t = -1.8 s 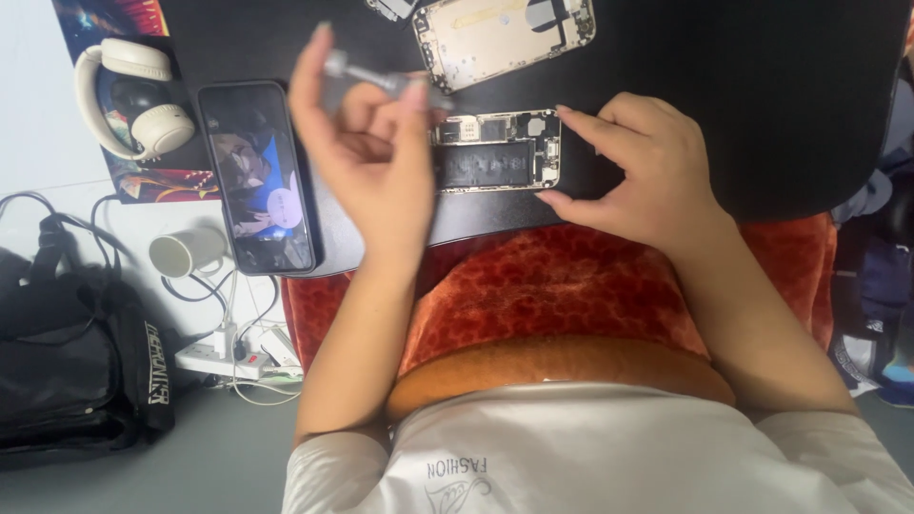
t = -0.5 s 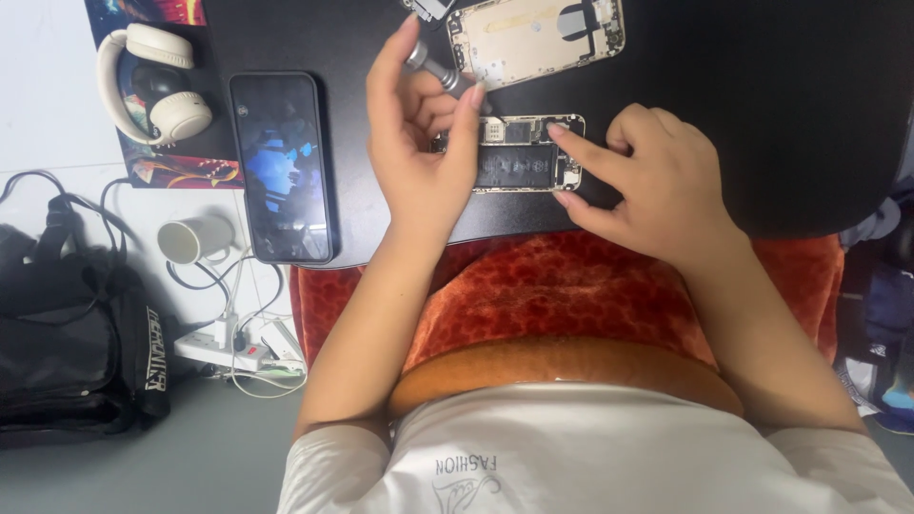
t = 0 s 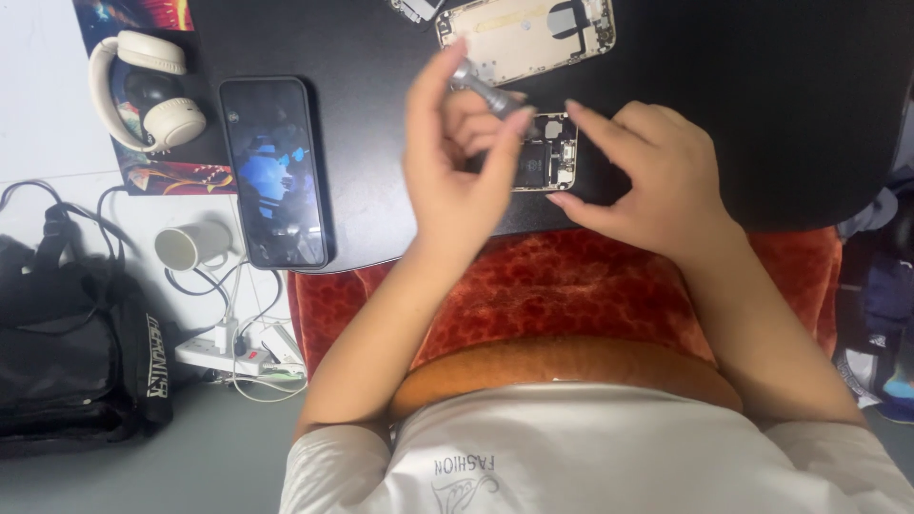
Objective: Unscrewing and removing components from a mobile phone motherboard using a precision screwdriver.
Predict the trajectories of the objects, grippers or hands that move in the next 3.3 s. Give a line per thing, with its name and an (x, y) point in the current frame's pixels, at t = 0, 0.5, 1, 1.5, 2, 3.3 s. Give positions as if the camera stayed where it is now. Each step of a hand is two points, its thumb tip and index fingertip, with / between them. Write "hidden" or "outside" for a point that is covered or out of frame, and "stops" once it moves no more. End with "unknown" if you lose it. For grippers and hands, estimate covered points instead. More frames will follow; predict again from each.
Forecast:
silver precision screwdriver: (493, 97) (546, 102) (545, 101) (568, 117) (592, 132) (533, 104)
left hand: (529, 117)/(465, 47) (569, 126)/(534, 60) (569, 124)/(535, 59) (607, 141)/(622, 90) (587, 141)/(619, 98) (575, 122)/(504, 55)
right hand: (552, 189)/(571, 108) (555, 184)/(578, 116) (553, 185)/(578, 118) (578, 167)/(586, 140) (570, 173)/(587, 145) (596, 145)/(600, 151)

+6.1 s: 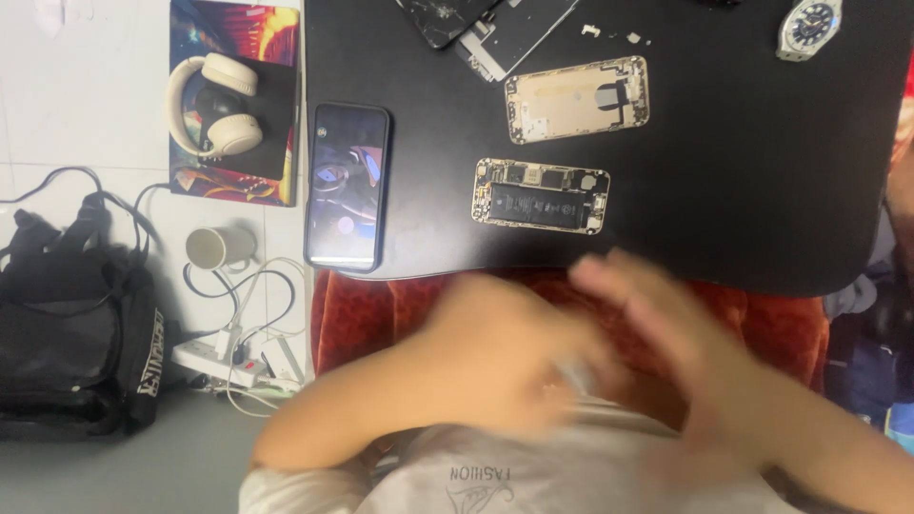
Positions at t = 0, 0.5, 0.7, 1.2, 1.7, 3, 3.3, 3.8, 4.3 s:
silver precision screwdriver: (574, 374) (330, 258) (346, 260) (430, 285) (469, 301) (358, 279) (389, 257) (499, 140) (512, 142)
left hand: (571, 381)/(604, 375) (349, 242)/(300, 215) (363, 247)/(320, 216) (448, 273)/(409, 227) (482, 292)/(441, 233) (379, 268)/(327, 231) (388, 275)/(403, 238) (520, 149)/(513, 114) (529, 152)/(527, 120)
right hand: (628, 400)/(651, 303) (641, 209)/(652, 182) (641, 208)/(651, 179) (638, 207)/(649, 179) (642, 205)/(647, 182) (638, 210)/(646, 182) (602, 245)/(623, 186) (556, 234)/(579, 169) (557, 236)/(581, 170)

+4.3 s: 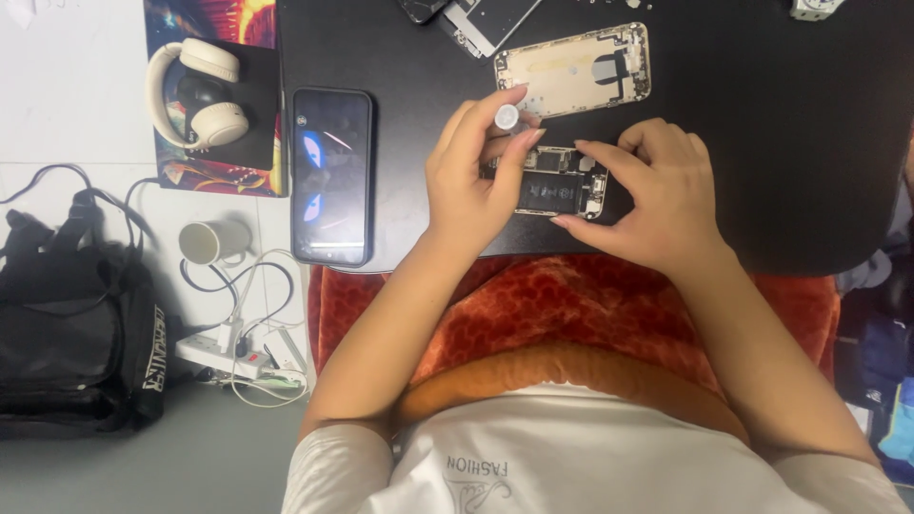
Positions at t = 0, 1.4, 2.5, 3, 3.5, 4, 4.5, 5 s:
silver precision screwdriver: (507, 120) hidden (543, 124) (523, 107) (527, 108) stops
left hand: (526, 131)/(522, 95) (560, 156)/(561, 118) (539, 139)/(552, 87) (538, 124)/(522, 56) (538, 127)/(529, 61) (539, 127)/(529, 62) (543, 132)/(541, 77) (541, 130)/(536, 75)
right hand: (558, 219)/(582, 147) (560, 216)/(579, 154) (561, 216)/(582, 152) (560, 219)/(581, 149) (559, 217)/(582, 149) (559, 217)/(580, 149) (558, 213)/(561, 164) (558, 214)/(560, 165)

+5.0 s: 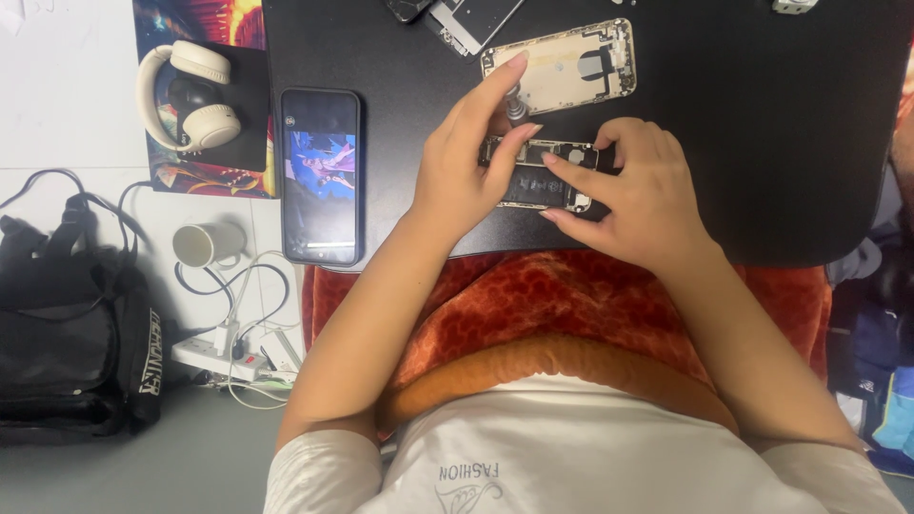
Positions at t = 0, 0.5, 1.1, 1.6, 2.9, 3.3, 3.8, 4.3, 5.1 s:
silver precision screwdriver: (516, 107) (542, 131) (534, 147) (520, 126) (499, 104) (499, 103) (488, 99) (458, 90) (480, 91)
left hand: (527, 124)/(519, 70) (540, 139)/(556, 100) (519, 154)/(552, 110) (539, 131)/(525, 84) (528, 122)/(490, 60) (528, 121)/(488, 56) (526, 118)/(475, 53) (496, 100)/(438, 48) (519, 108)/(463, 38)
right hand: (546, 208)/(547, 160) (546, 206)/(550, 163) (545, 204)/(548, 160) (544, 209)/(550, 161) (546, 208)/(548, 162) (545, 209)/(547, 161) (547, 183)/(563, 144) (542, 109)/(554, 111) (571, 203)/(587, 122)

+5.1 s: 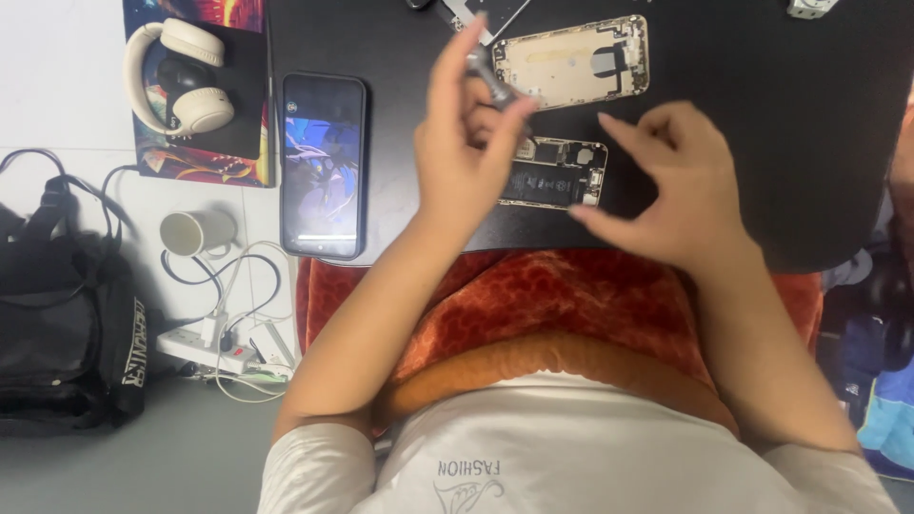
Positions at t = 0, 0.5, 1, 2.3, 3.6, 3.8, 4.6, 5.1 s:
silver precision screwdriver: (496, 86) (590, 128) (597, 136) hidden hidden (602, 146) (534, 121) (514, 104)
left hand: (534, 104)/(482, 30) (609, 150)/(606, 86) (615, 156)/(613, 98) (607, 191)/(660, 155) (609, 177)/(656, 144) (605, 159)/(624, 111) (555, 128)/(508, 79) (534, 115)/(478, 61)
right hand: (581, 204)/(601, 121) (575, 210)/(608, 150) (574, 210)/(604, 145) (587, 202)/(613, 161) (589, 198)/(618, 156) (578, 210)/(604, 147) (605, 139)/(603, 146) (581, 112)/(588, 76)

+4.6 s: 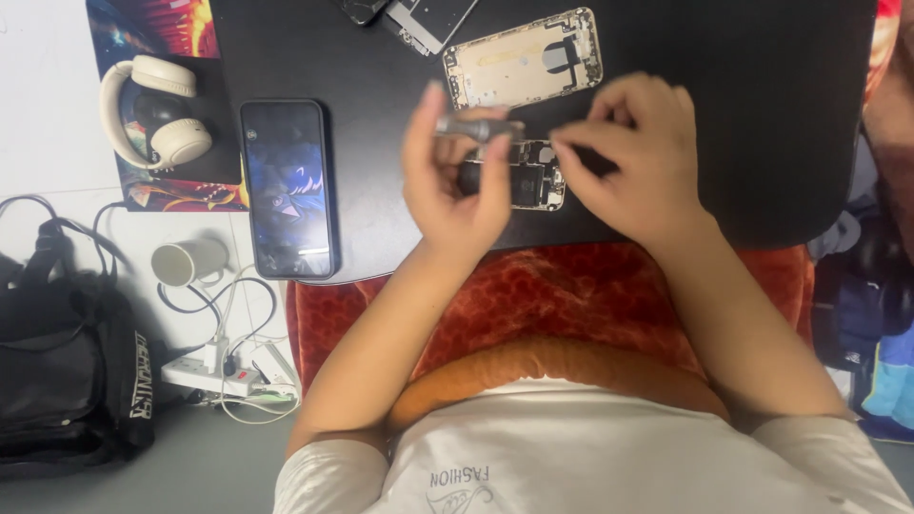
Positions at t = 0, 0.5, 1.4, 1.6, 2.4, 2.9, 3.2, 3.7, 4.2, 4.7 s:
silver precision screwdriver: (478, 130) (458, 114) (557, 144) (558, 145) hidden hidden hidden hidden hidden (513, 120)
left hand: (504, 133)/(442, 93) (482, 122)/(414, 76) (569, 165)/(562, 112) (569, 164)/(565, 112) (575, 169)/(587, 143) (546, 198)/(591, 150) (551, 197)/(593, 156) (552, 195)/(591, 153) (565, 171)/(588, 135) (532, 137)/(489, 79)
right hand: (562, 136)/(560, 144) (536, 112)/(537, 76) (551, 210)/(574, 147) (551, 209)/(573, 148) (556, 202)/(582, 170) (558, 203)/(576, 162) (554, 203)/(579, 164) (554, 202)/(578, 164) (559, 197)/(572, 156) (551, 187)/(567, 151)

